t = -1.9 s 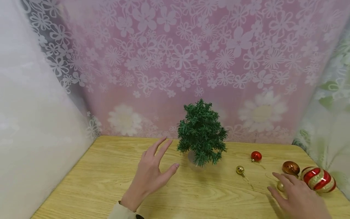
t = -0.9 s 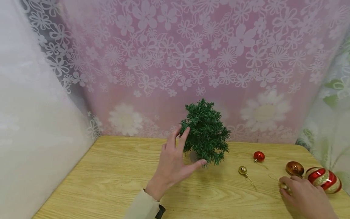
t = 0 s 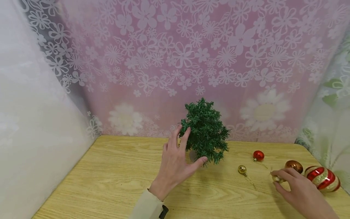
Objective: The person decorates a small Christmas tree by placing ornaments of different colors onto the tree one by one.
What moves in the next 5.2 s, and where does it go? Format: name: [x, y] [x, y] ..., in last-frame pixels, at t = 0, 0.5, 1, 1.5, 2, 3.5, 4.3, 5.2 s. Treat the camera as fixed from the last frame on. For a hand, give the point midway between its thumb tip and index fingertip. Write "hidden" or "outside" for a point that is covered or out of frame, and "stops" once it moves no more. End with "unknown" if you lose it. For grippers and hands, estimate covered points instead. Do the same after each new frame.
pale gold ball ornament: [278, 178] [271, 177] [266, 174] [257, 173] [247, 171] [232, 180] [233, 186] [209, 181]
left hand: [201, 143] [201, 142] [201, 142] [201, 142] [200, 143] [214, 176] [213, 177] [209, 172]
right hand: [274, 180] [270, 180] [264, 178] [256, 176] [246, 174] [231, 182] [223, 185] [224, 178]

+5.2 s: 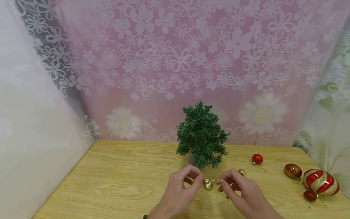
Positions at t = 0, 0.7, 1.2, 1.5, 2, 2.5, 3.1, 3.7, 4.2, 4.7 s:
pale gold ball ornament: [208, 186] [210, 174] [210, 161] [208, 154] [208, 148] [205, 151] [201, 152] stops
left hand: [207, 177] [205, 162] [205, 147] [205, 140] [205, 136] [205, 137] [209, 136] [211, 137] [206, 138] [203, 138]
right hand: [223, 182] [220, 168] [219, 151] [218, 143] [216, 136] [214, 143] [242, 149] [259, 165] [248, 172] [244, 175]

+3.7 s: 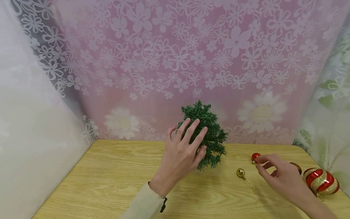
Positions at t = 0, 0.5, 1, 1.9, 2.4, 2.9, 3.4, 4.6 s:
shiny gold ball ornament: [240, 173] [240, 173] [239, 173] [253, 177] [256, 175] [253, 171] [250, 170] [239, 173]
left hand: [209, 137] [205, 138] [202, 138] [195, 138] [191, 135] [188, 134] [188, 149] [216, 186]
right hand: [259, 164] [247, 171] [244, 175] [252, 179] [255, 177] [253, 174] [251, 173] [242, 180]

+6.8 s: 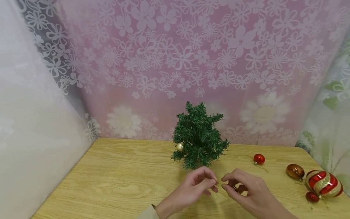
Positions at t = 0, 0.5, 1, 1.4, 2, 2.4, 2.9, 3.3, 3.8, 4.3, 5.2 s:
shiny gold ball ornament: [234, 189] [218, 184] [216, 181] [214, 169] [212, 154] [210, 150] [208, 150] [177, 146] stops
left hand: [219, 180] [217, 179] [215, 173] [212, 158] [209, 140] [207, 137] [208, 140] [209, 143] [214, 145] [210, 146] [192, 145]
right hand: [227, 185] [227, 185] [225, 178] [223, 163] [216, 140] [215, 136] [214, 142] [228, 143] [254, 146] [260, 152] [258, 159]

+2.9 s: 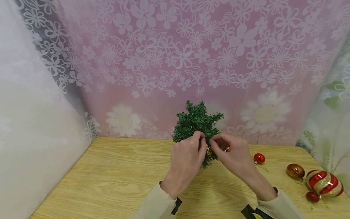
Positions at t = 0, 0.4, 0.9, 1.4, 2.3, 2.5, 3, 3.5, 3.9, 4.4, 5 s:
shiny gold ball ornament: [208, 150] [177, 146] stops
shiny red ball ornament: [259, 158] [259, 158] [259, 158] [259, 158] [260, 159] [261, 159] [261, 164] [260, 162] [253, 158] [247, 159] [243, 159]
left hand: [208, 140] [210, 143] [214, 144] [211, 145] [192, 145] [191, 144] [186, 144] [187, 143] [187, 142] [186, 141] [198, 158]
right hand: [214, 142] [228, 143] [254, 146] [260, 152] [258, 159] [259, 160] [260, 164] [258, 162] [252, 159] [248, 161] [245, 164]

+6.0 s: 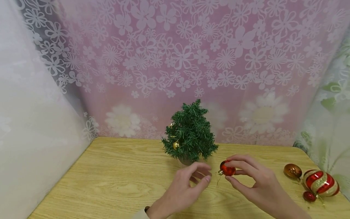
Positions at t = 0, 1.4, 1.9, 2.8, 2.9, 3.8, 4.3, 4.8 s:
shiny red ball ornament: [227, 168] [233, 181] [232, 182] [210, 170] [210, 167] [205, 148] [204, 145] [205, 148]
left hand: [215, 173] [214, 175] [215, 178] [208, 164] [207, 160] [203, 133] stops
right hand: [228, 172] [226, 181] [222, 179] [219, 166] [218, 163] [212, 136] [211, 132] [211, 137]

